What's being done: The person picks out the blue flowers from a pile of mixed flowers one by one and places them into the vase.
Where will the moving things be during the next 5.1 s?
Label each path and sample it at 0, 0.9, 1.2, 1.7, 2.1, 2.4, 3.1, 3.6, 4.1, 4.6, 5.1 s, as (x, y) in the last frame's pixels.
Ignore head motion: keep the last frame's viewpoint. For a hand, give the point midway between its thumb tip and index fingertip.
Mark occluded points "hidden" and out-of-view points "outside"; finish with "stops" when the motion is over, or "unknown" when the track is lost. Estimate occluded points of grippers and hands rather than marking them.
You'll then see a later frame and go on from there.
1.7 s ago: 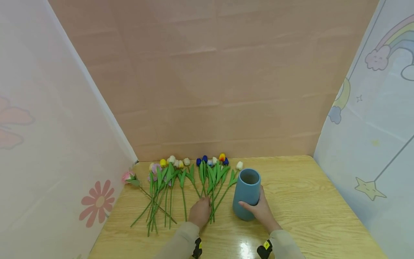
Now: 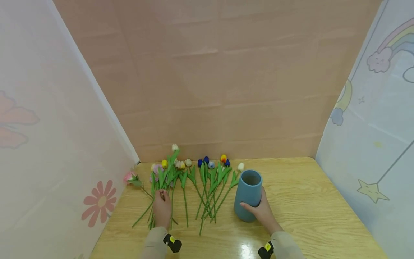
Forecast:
white tulip: (166, 180) (160, 186) stops
white tulip: (212, 195) (212, 195) (212, 195) (212, 195) (211, 195) (198, 194) (177, 184) (167, 188) (177, 193) stops
left hand: (168, 194) (167, 199) (196, 196) (209, 208) (207, 207) (201, 200) (182, 191) (170, 196) (176, 203) (198, 198) (201, 202)

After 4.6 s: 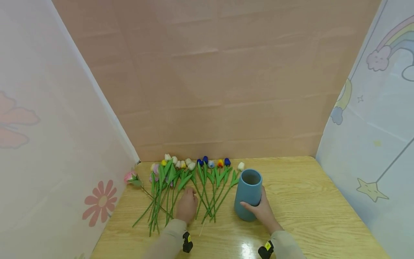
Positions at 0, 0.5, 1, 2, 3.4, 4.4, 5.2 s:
dark blue tulip: (204, 188) (204, 188) (201, 185) (196, 189) (185, 182) (197, 176) (208, 169)
left hand: (198, 198) (201, 202) (197, 194) (203, 199) (190, 187) (203, 171) (212, 167)

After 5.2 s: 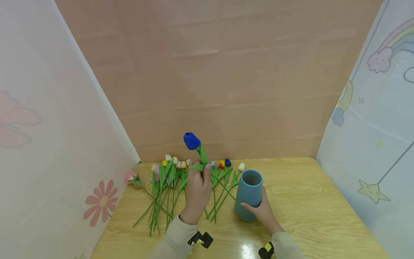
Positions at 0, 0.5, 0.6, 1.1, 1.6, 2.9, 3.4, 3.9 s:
dark blue tulip: (208, 169) (221, 174) (229, 176) (243, 177) (253, 182) stops
dark blue tulip: (200, 185) (200, 185) (200, 185) (200, 185) (200, 185) (200, 185) (196, 191) (195, 193)
left hand: (213, 167) (223, 175) (232, 177) (249, 178) (248, 178) unknown

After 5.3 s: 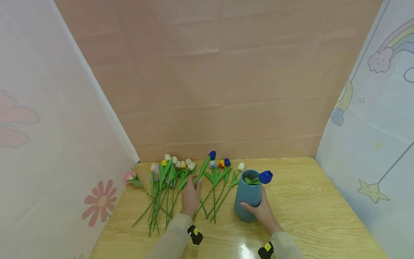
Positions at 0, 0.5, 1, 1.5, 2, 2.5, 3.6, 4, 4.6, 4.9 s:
dark blue tulip: (197, 181) (198, 170) (204, 164) (203, 166) (225, 171) (241, 176) (249, 180) stops
orange tulip: (213, 186) (213, 186) (213, 186) (213, 186) (213, 186) (213, 186) (213, 186) (213, 186) (208, 184) (196, 175)
left hand: (203, 179) (202, 170) (211, 166) (209, 166) (228, 172) (244, 178) (208, 203) (206, 204) (207, 196) (196, 190)

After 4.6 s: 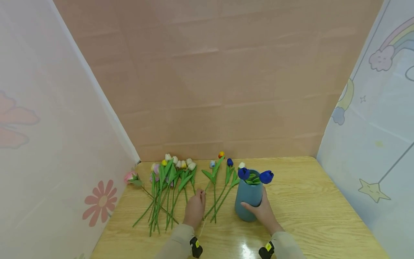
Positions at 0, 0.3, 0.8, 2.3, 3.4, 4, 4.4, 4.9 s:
orange tulip: (209, 183) (196, 175) (178, 184) (186, 187) stops
dark blue tulip: (224, 188) (224, 188) (224, 188) (224, 188) (210, 193) (203, 189) (205, 178) (208, 174)
left hand: (207, 196) (197, 190) (181, 194) (216, 207) (208, 200) (206, 193) (207, 185) (210, 182)

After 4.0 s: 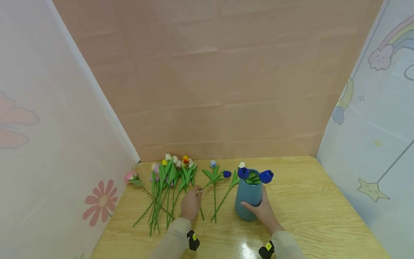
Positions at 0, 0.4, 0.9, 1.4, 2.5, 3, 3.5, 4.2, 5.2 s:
dark blue tulip: (202, 189) (205, 177) (207, 173) (204, 172) (203, 173) (208, 175) (230, 185) (244, 181) (248, 181)
left hand: (206, 192) (207, 185) (209, 182) (209, 179) (205, 170) (212, 176) (238, 182) (248, 184) (221, 193)

